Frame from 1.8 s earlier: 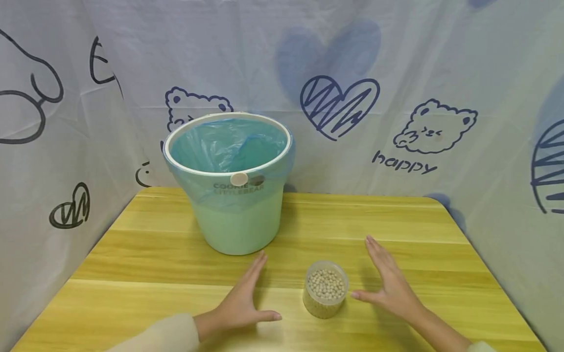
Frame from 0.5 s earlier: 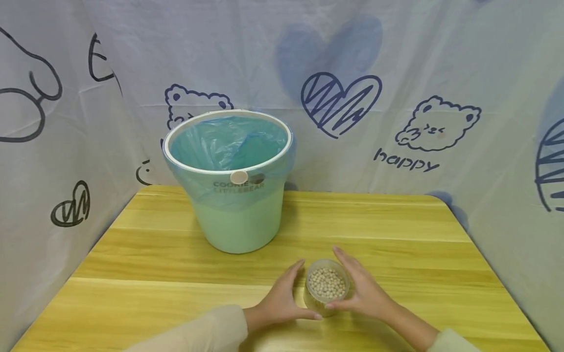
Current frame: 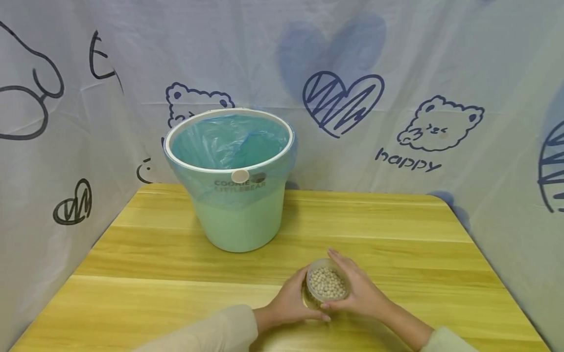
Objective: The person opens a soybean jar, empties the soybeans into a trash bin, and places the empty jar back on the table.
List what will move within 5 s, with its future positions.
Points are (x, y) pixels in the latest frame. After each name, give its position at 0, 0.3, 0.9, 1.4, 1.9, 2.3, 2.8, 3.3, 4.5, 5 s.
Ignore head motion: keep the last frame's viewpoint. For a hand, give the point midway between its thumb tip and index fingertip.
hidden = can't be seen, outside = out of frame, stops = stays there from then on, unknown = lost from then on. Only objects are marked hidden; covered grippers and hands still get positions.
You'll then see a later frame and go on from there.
clear plastic jar: (325, 290) (326, 290) (325, 286) (322, 274) (321, 263) (319, 261) (318, 262) stops
round translucent jar lid: (328, 280) (328, 280) (328, 277) (326, 265) (325, 254) (323, 251) (323, 252) stops
soybeans: (327, 285) (327, 284) (326, 281) (325, 269) (324, 259) (321, 256) (321, 257) stops
left hand: (321, 282) (324, 280) (325, 277) (323, 266) (320, 256) stops
right hand: (321, 272) (321, 272) (321, 270) (320, 257) (318, 247) (314, 243) (313, 248) stops

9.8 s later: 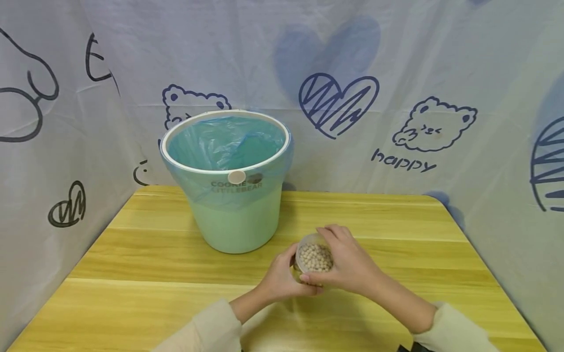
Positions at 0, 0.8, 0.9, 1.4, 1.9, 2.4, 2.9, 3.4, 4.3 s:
clear plastic jar: (312, 265) (311, 266) (311, 267) (313, 272) (314, 274) (309, 266) (309, 265) (305, 264) (281, 258)
round translucent jar lid: (316, 255) (316, 257) (316, 258) (319, 263) (321, 267) (313, 256) (313, 255) (327, 249) (350, 270)
soybeans: (314, 259) (314, 262) (314, 263) (316, 268) (317, 270) (311, 261) (311, 260) (305, 261) (282, 254)
left hand: (315, 259) (312, 260) (312, 261) (315, 267) (315, 269) (309, 258) (309, 257) (305, 258) (280, 252)
right hand: (306, 247) (308, 253) (309, 253) (311, 258) (313, 262) (306, 253) (308, 251) (321, 247) (342, 266)

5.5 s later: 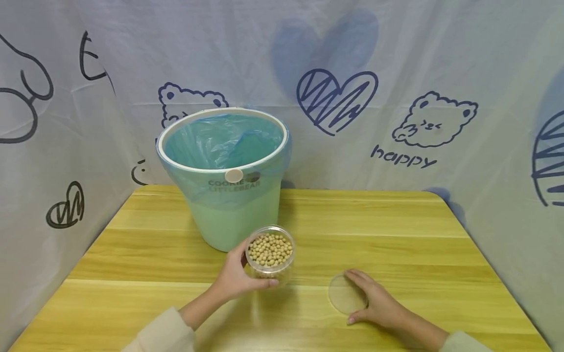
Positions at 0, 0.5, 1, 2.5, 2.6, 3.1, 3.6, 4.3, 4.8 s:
clear plastic jar: (270, 255) (264, 255) (247, 252) (187, 234) (181, 232) (144, 201) (118, 168) (123, 126) (154, 119)
soybeans: (270, 251) (263, 251) (247, 249) (187, 234) (181, 232) (146, 204) (120, 171) (124, 130) (154, 122)
left hand: (270, 250) (264, 250) (249, 248) (193, 232) (187, 230) (150, 201) (127, 169) (135, 128) (164, 119)
right hand: (340, 289) (339, 285) (336, 241) (299, 155) (298, 151) (286, 138) (270, 134) (269, 137) (269, 138)

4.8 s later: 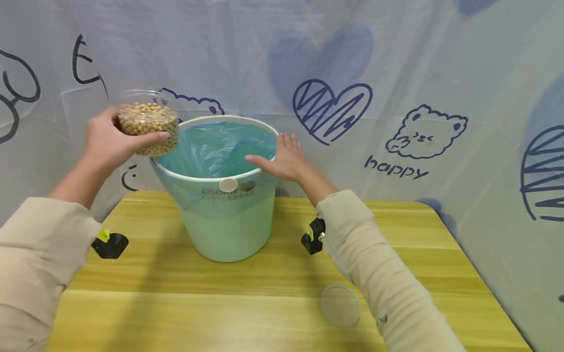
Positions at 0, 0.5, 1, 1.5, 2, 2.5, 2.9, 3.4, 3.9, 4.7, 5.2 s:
clear plastic jar: (147, 123) (177, 126) (206, 142) (214, 148) (219, 152) (225, 156) (229, 157) stops
soybeans: (147, 127) (176, 130) (204, 143) (213, 150) (221, 154) (229, 160) (232, 161) stops
left hand: (158, 124) (182, 132) (207, 145) (213, 155) (219, 157) (223, 159) (227, 159) (230, 163) (234, 163) (231, 161) (228, 155)

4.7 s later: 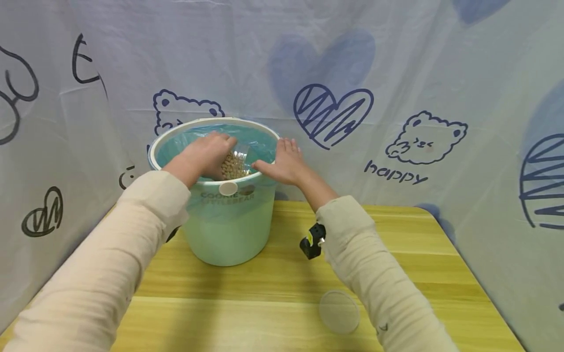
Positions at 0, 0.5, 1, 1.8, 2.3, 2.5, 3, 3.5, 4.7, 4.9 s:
clear plastic jar: (230, 162) (230, 158) (230, 155) (231, 152) (233, 152) (235, 152) (234, 153) (222, 151) (210, 146) (211, 140)
left hand: (231, 164) (228, 158) (226, 156) (228, 153) (233, 140) (237, 138) (239, 136) (222, 133) (206, 147) (209, 140)

